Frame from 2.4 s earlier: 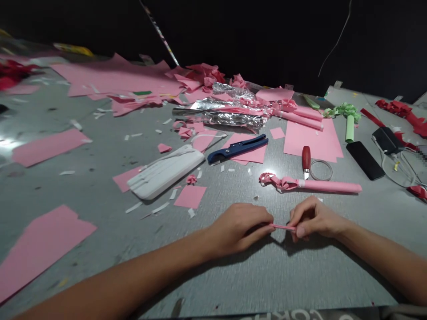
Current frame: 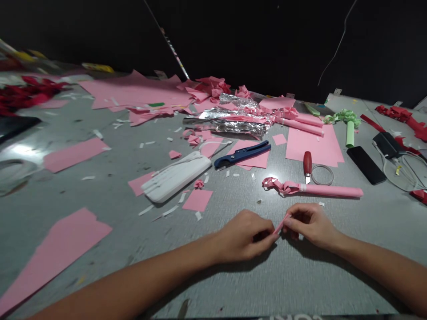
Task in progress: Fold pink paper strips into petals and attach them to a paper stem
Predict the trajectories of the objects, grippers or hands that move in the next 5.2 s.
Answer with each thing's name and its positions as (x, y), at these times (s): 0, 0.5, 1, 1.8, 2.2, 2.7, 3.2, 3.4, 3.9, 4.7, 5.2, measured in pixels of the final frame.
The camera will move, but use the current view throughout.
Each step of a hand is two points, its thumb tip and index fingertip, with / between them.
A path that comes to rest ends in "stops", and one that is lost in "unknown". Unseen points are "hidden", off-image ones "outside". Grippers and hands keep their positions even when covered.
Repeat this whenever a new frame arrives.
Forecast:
folded pink paper strip: (282, 225) (282, 226) (283, 223) (281, 218) (280, 221) (278, 221) (272, 222) stops
thin white tape roll: (322, 175) (322, 175) (322, 175) (322, 175) (321, 174) (324, 174) (300, 168) (288, 150) (284, 158) (273, 162) (280, 156)
left hand: (278, 236)/(267, 247) (277, 235)/(268, 245) (274, 226)/(271, 235) (273, 222)/(267, 229) (274, 222)/(272, 225) (271, 215)/(272, 218) (277, 182)/(285, 172) (283, 146)/(285, 148) (275, 164)/(267, 166) (259, 133)/(265, 167) (278, 149)/(273, 157)
right hand: (280, 222)/(284, 227) (277, 227)/(284, 228) (283, 223)/(286, 229) (297, 202)/(295, 205) (320, 178)/(319, 180) (325, 178)/(323, 181) (310, 175)/(306, 174) (302, 163)/(287, 158) (303, 169)/(285, 164) (298, 177)/(286, 176) (295, 168)/(273, 160)

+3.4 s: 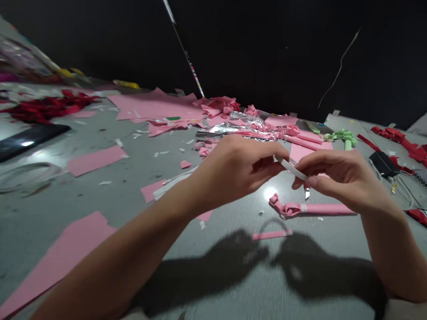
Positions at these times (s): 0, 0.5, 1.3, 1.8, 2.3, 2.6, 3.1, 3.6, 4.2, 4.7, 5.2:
thin white tape roll: (291, 169) (287, 174) (279, 178) (284, 172) (282, 171) (282, 172) (282, 173) (282, 172) (281, 169) (288, 157) (293, 154)
left hand: (287, 164)/(288, 166) (279, 179)/(272, 180) (267, 152)/(270, 181) (282, 166)/(277, 172) (278, 168)/(265, 175) (282, 169)/(266, 176) (281, 169)/(266, 176) (281, 169)/(267, 175) (276, 159)/(268, 166) (285, 165)/(290, 165) (283, 169)/(289, 164)
right hand: (302, 179)/(290, 175) (303, 184)/(288, 180) (298, 191)/(289, 190) (295, 183)/(277, 175) (297, 182)/(279, 176) (290, 181)/(284, 185) (293, 181)/(285, 182) (291, 181)/(284, 182) (287, 181)/(278, 178) (286, 166)/(282, 172) (286, 168)/(282, 171)

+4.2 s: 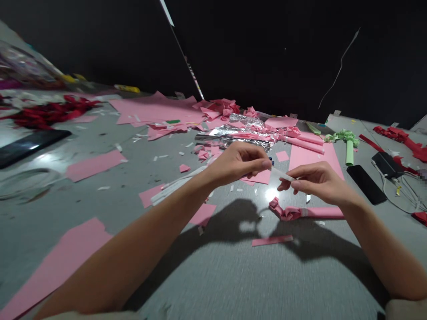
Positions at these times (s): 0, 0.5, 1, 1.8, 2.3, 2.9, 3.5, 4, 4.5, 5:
folded pink paper strip: (272, 240) (272, 240) (272, 240) (272, 240) (272, 240) (278, 246) (271, 253) stops
thin white tape roll: (280, 173) (288, 160) (294, 157) (295, 157) (293, 158) (291, 162) (279, 174) (281, 168) (280, 167) (283, 166)
left hand: (275, 163)/(268, 169) (286, 168)/(290, 169) (284, 172)/(289, 167) (280, 164)/(284, 165) (281, 169)/(282, 169) (269, 243)/(270, 248) (261, 198)/(265, 190) (268, 184)/(273, 186) (270, 182)/(272, 182) (271, 181)/(273, 184)
right hand: (287, 186)/(278, 182) (286, 169)/(282, 176) (286, 171)/(282, 174) (288, 169)/(285, 173) (288, 170)/(286, 175) (285, 174)/(284, 182) (274, 186)/(273, 195) (276, 183)/(270, 189) (273, 184)/(269, 187) (275, 184)/(272, 191)

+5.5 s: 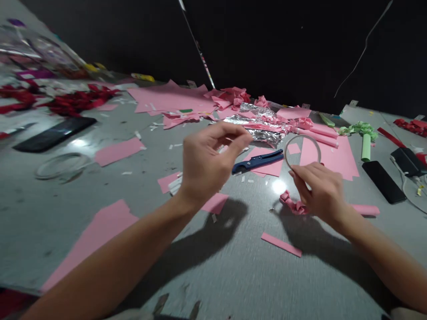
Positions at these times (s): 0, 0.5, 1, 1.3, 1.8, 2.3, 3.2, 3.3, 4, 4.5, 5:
folded pink paper strip: (281, 244) (281, 244) (281, 244) (284, 244) (289, 241) (263, 205) (266, 202) (267, 202) (270, 200) stops
thin white tape roll: (303, 153) (297, 175) (289, 178) stops
left hand: (252, 138)/(254, 141) (266, 185)/(276, 200) (265, 185)/(276, 190) (271, 235)/(268, 229) (272, 233)/(273, 237) (263, 191)/(265, 191) (273, 202)/(276, 214) (274, 203)/(277, 217) (275, 199)/(280, 211) stops
right hand: (296, 174)/(290, 179) (288, 179)/(288, 184) (280, 192)/(282, 200) (287, 180)/(287, 183) (286, 184)/(283, 177) (274, 197)/(270, 190) (278, 200)/(279, 204) stops

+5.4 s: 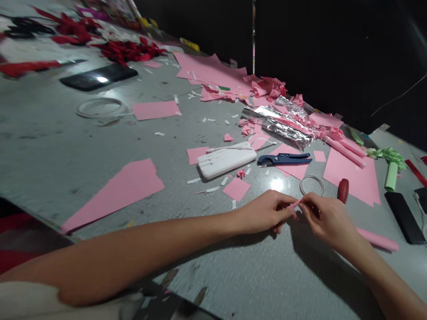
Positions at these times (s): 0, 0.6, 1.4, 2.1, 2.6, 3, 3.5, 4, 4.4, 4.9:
folded pink paper strip: (294, 204) (295, 204) (297, 207) (298, 210) (305, 224) (305, 234) (309, 241) (315, 264) (315, 268) (302, 254)
left hand: (301, 211)/(301, 221) (301, 210)/(301, 221) (301, 212)/(297, 223) (299, 212)/(291, 225) (302, 218)/(297, 220) (304, 225)/(298, 233) (312, 235)/(301, 245) (304, 239)/(297, 249) (306, 237)/(305, 243) (306, 238)/(305, 243)
right hand: (302, 206)/(301, 210) (302, 201)/(305, 205) (299, 205)/(300, 214) (299, 205)/(297, 214) (297, 209)/(299, 219) (300, 233)/(302, 246) (306, 240)/(300, 262) (304, 246)/(298, 266) (309, 258)/(302, 251) (305, 248)/(303, 239)

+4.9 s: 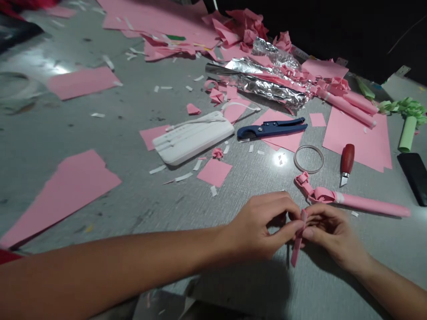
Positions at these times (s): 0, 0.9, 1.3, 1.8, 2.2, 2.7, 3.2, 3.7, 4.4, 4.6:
left hand: (302, 221)/(302, 227) (299, 218)/(300, 225) (298, 219)/(299, 225) (298, 218)/(300, 225) (297, 216)/(302, 223) (297, 218)/(300, 227) stops

